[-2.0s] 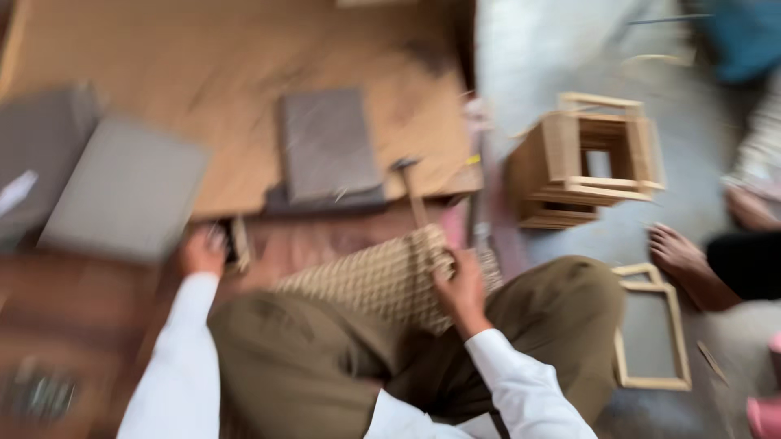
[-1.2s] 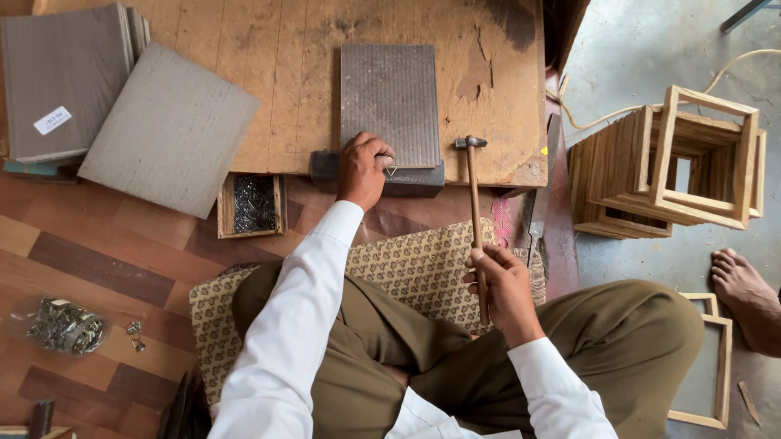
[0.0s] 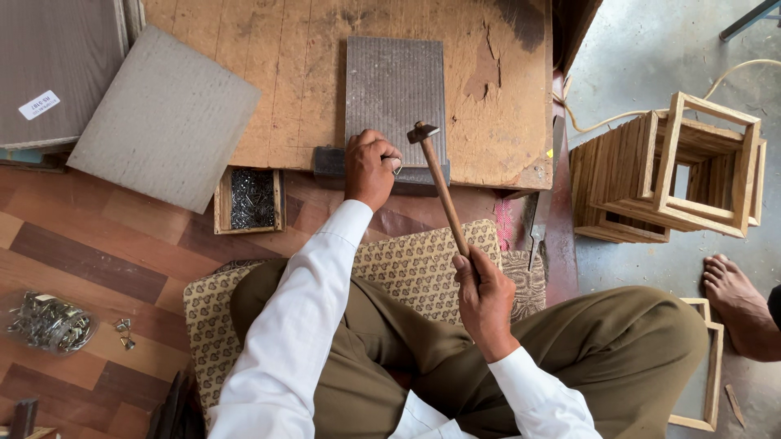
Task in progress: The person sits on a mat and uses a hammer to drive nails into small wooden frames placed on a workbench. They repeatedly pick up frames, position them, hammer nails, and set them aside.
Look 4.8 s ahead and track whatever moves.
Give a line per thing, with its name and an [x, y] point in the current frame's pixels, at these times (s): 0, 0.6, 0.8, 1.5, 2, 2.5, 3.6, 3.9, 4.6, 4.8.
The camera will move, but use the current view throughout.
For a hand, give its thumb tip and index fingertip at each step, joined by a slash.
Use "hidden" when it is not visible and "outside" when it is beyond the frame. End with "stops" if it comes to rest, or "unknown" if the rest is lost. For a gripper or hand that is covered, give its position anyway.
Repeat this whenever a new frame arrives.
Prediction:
small hammer with wooden handle: [447, 202] [447, 199] [445, 198] [443, 195] [495, 201] [498, 204] [504, 197] [500, 196] [490, 208] [490, 208]
wooden frame with grey backing and hanger: [395, 101] [395, 101] [395, 101] [395, 101] [397, 95] [410, 99] [351, 0] outside stops
grey rectangular backing board: [164, 118] [164, 118] [164, 118] [164, 118] [164, 118] [164, 118] [164, 118] [164, 118] [269, 65] [344, 89]
left hand: [396, 159]/[396, 159] [396, 156]/[395, 153] [394, 154]/[395, 150] [380, 146]/[386, 138] [398, 174]/[401, 152] [430, 155]/[430, 157] outside [232, 53]/[176, 23] [272, 144]/[260, 142] [335, 145]/[326, 147]
right hand: [456, 259]/[462, 246] [458, 251]/[462, 239] [460, 245]/[465, 231] [465, 247]/[466, 237] [499, 242]/[481, 247] [517, 227]/[526, 218] [539, 183]/[523, 181] [530, 183]/[519, 181] [700, 201]/[727, 192] [670, 178]/[684, 184]

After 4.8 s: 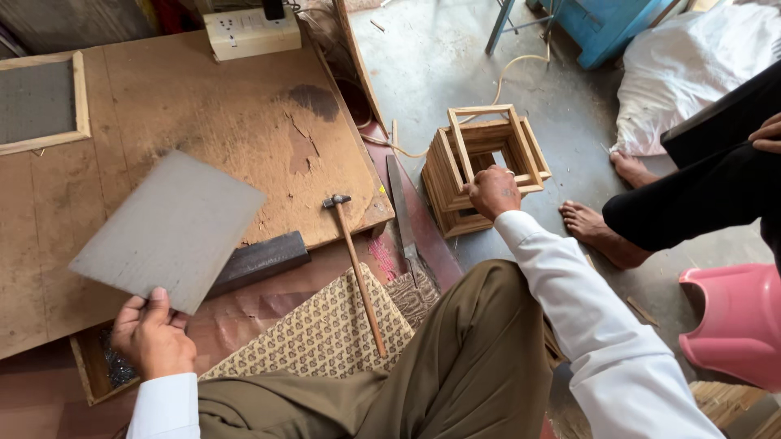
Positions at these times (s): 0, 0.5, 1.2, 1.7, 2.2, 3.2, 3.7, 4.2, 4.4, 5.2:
grey rectangular backing board: [168, 230] [41, 238] [140, 208] [174, 223] [198, 243] [198, 236] [189, 236] [177, 239] stops
empty light wooden frame: [494, 149] [306, 154] [204, 256] [176, 245] hidden hidden hidden hidden hidden hidden
left hand: [159, 290]/[150, 296] [57, 319]/[50, 327] [83, 281]/[79, 275] [81, 271]/[77, 257] [153, 276]/[111, 259] [159, 293]/[142, 274] [132, 314]/[117, 310] [123, 356]/[131, 340] [129, 347]/[125, 344] [214, 259]/[218, 262]
right hand: [462, 186]/[476, 184] [375, 156]/[366, 155] [239, 189]/[241, 181] [245, 199]/[232, 192] [275, 276]/[263, 253] [270, 258]/[265, 256] [273, 252]/[269, 251] stops

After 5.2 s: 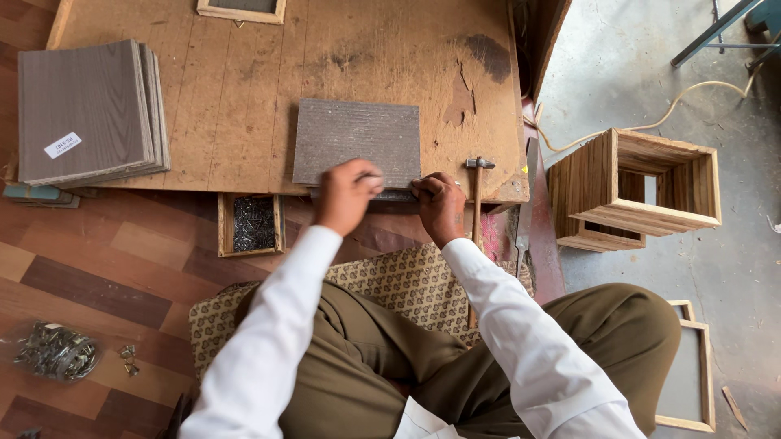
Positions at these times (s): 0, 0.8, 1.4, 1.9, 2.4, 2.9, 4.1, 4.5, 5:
small hammer with wooden handle: [476, 229] [477, 231] [440, 229] [463, 215] [434, 225] [440, 237] [413, 228] stops
left hand: [376, 174]/[379, 179] [403, 181]/[402, 180] [401, 180]/[401, 181] [387, 175]/[391, 172] [386, 175]/[390, 174] [353, 190]/[354, 175] [257, 234]/[265, 221] [268, 217]/[265, 213] [351, 182]/[353, 180]
right hand: [417, 189]/[416, 184] [474, 253]/[460, 254] [454, 272]/[461, 258] [466, 266]/[473, 249] [451, 268]/[456, 258] [454, 276]/[457, 269] [433, 269]/[437, 258] stops

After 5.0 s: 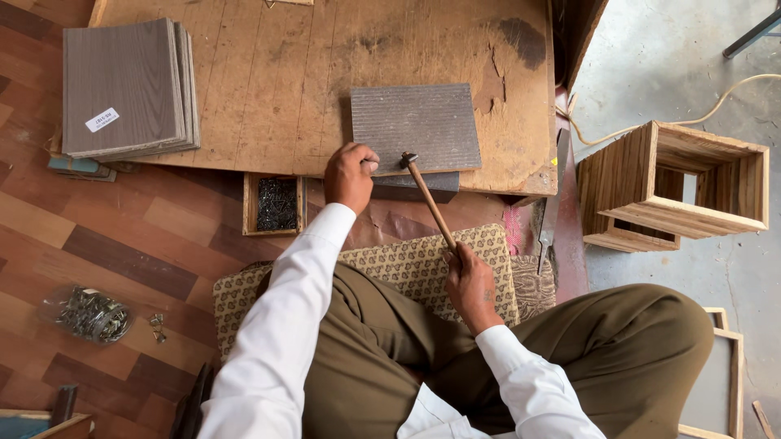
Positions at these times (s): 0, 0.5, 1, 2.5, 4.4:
small hammer with wooden handle: [437, 215] [437, 215] [422, 213] [416, 210] hidden
left hand: [371, 164]/[373, 163] [376, 171]/[376, 169] [377, 171]/[374, 169] [358, 166]/[362, 156] [423, 154]/[420, 142]
right hand: [449, 253]/[452, 246] [449, 252]/[453, 245] [437, 251]/[443, 237] [434, 247]/[440, 237] [495, 147]/[515, 146]

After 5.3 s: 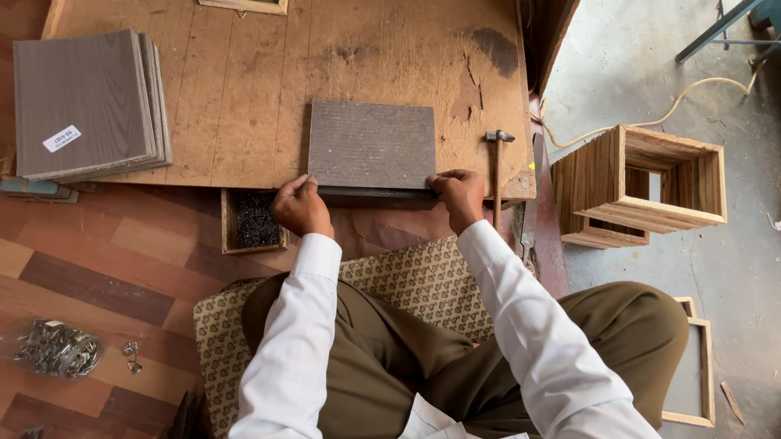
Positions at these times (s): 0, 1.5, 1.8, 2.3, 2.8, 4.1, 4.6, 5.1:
small hammer with wooden handle: [498, 201] [498, 201] [498, 201] [498, 201] [498, 201] [462, 227] stops
left hand: [309, 179]/[306, 176] [276, 213]/[278, 207] [273, 211]/[270, 195] [273, 198]/[270, 186] [419, 175]/[420, 173] [417, 178]/[418, 178] [417, 179]/[418, 178] [401, 167]/[411, 166]
right hand: [429, 178]/[430, 179] [434, 174]/[438, 177] [431, 174]/[434, 176] [432, 176]/[437, 178] [434, 171]/[439, 176] [473, 277]/[479, 265] stops

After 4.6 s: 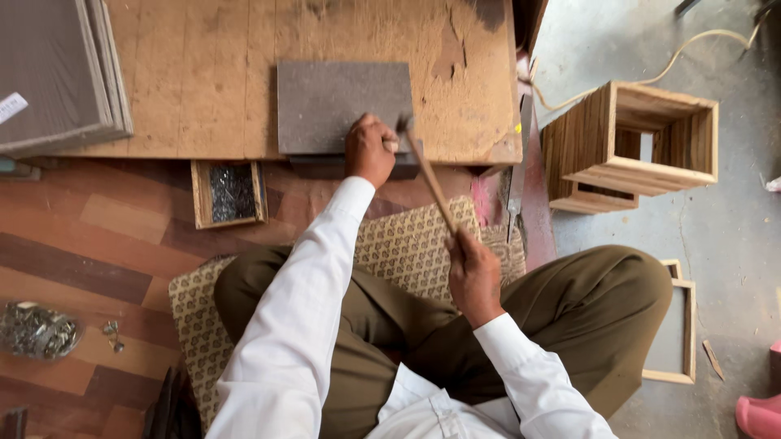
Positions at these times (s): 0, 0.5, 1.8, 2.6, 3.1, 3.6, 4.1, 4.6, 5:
small hammer with wooden handle: [437, 193] [434, 188] [394, 197] [394, 195] [399, 193] [400, 195] [403, 191] [402, 190] [391, 193]
grey rectangular backing board: [345, 107] [345, 107] [377, 105] stops
left hand: [392, 144]/[392, 142] [375, 131]/[385, 130] [339, 144]/[329, 134] [243, 193]/[245, 188] [233, 189]/[234, 179] [323, 140]/[326, 132] [336, 144]/[339, 141] stops
right hand: [448, 240]/[454, 228] [446, 238]/[453, 224] [416, 238]/[420, 225] [413, 239]/[416, 222] [413, 235]/[419, 225] [418, 235]/[423, 222] [420, 230]/[424, 221] [417, 233]/[423, 222] [411, 234]/[416, 220]

